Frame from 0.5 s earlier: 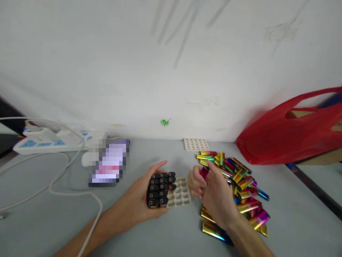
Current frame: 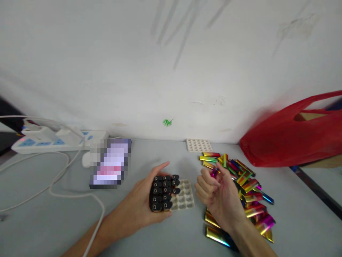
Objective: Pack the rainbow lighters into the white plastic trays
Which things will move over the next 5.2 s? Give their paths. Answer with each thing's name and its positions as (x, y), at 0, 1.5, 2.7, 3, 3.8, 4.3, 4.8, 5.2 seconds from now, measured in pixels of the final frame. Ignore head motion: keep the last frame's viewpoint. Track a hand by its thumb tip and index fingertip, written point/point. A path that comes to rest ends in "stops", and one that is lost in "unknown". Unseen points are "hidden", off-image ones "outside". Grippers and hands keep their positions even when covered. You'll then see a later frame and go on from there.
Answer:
magenta rainbow lighter: (214, 173) (179, 202) (178, 205) stops
red and gold lighter: hidden hidden (205, 167) (200, 168) (198, 171) (196, 167) (197, 178) (197, 178)
right hand: (213, 165)/(219, 187) (178, 209)/(172, 209) (209, 171)/(207, 168) (204, 171)/(201, 167) (202, 171)/(200, 165) (204, 172)/(193, 162) (203, 170)/(199, 168) (203, 173)/(200, 171)

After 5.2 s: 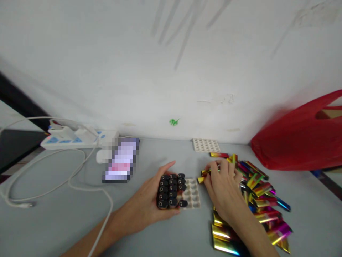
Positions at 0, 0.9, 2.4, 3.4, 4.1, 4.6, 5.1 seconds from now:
green and gold lighter: (206, 171) (208, 165) (208, 173) (212, 179) (190, 191) (186, 193) (184, 194)
right hand: (210, 173)/(207, 171) (209, 165)/(208, 164) (210, 164)/(198, 175) (210, 166)/(212, 190) (187, 194)/(183, 191) (185, 195)/(182, 190) (185, 200)/(182, 196)

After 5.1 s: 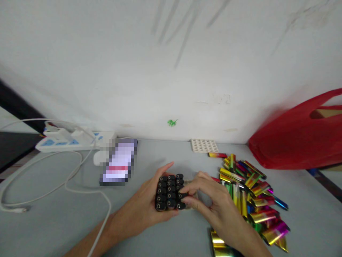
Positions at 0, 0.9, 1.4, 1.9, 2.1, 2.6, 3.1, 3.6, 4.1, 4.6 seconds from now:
red and gold lighter: hidden (202, 176) (195, 173) (199, 173) (200, 170) (216, 175) (214, 177) (214, 178) (199, 178) (187, 179)
right hand: (184, 201)/(180, 197) (203, 180)/(200, 177) (199, 171)/(198, 173) (203, 177)/(198, 174) (201, 175)/(197, 173) (215, 163)/(217, 189) (210, 168)/(215, 189) (211, 170)/(215, 188) (197, 172)/(192, 174) (191, 183)/(181, 173)

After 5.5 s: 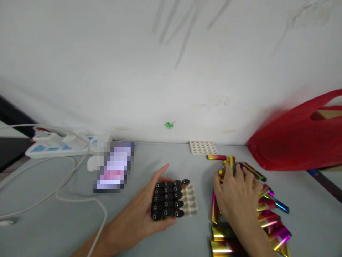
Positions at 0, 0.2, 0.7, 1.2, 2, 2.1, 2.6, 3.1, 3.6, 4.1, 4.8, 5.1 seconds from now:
green and gold lighter: (232, 163) (229, 164) (228, 161) (206, 162) (207, 175) (212, 180) (208, 180) (212, 182) (212, 181) (202, 182) (189, 191) (189, 190)
right hand: (219, 173)/(228, 164) (221, 173)/(226, 166) (230, 169)/(222, 169) (214, 165)/(211, 163) (210, 169)/(200, 176) (213, 167)/(206, 192) (213, 167)/(204, 182) (210, 172)/(215, 196) (209, 174)/(214, 194) (202, 173)/(199, 187) (189, 194)/(186, 188) (188, 194)/(186, 190)

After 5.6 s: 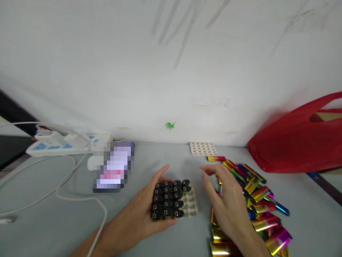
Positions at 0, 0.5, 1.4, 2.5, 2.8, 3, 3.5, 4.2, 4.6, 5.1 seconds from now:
gold and silver lighter: hidden (218, 173) (201, 172) (211, 180) (211, 178) (209, 178) (207, 181) (208, 181) (208, 182) (200, 190)
right hand: (205, 176)/(201, 172) (222, 179)/(217, 176) (207, 175)/(198, 169) (210, 167)/(207, 185) (210, 172)/(209, 190) (208, 174)/(209, 193) (204, 175)/(208, 199) (205, 174)/(210, 195) (203, 178)/(210, 195) (199, 178)/(197, 190)

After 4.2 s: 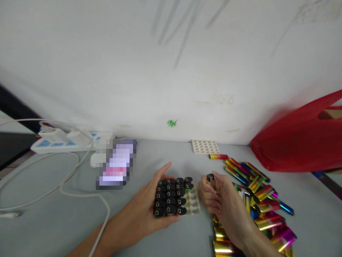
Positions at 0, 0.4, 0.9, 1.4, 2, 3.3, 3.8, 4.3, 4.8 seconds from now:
gold and silver lighter: (211, 179) (211, 180) (203, 188) (190, 194) stops
red and gold lighter: (218, 156) (218, 156) (218, 156) (218, 156) (218, 156) (201, 172) (200, 175) (212, 171) (215, 180)
left hand: (175, 216)/(171, 165) (176, 217)/(171, 165) (175, 217)/(170, 165) (175, 217)/(170, 166) (176, 217)/(170, 165) (176, 218)/(170, 166) (176, 217)/(170, 165) (176, 218)/(171, 166) (176, 223)/(170, 164)
right hand: (208, 172)/(213, 193) (206, 175)/(213, 193) (202, 176)/(200, 188) (188, 196)/(186, 194) (200, 180)/(195, 174) (206, 176)/(199, 169) (204, 179)/(198, 176) (205, 172)/(204, 172) (216, 166)/(213, 189)

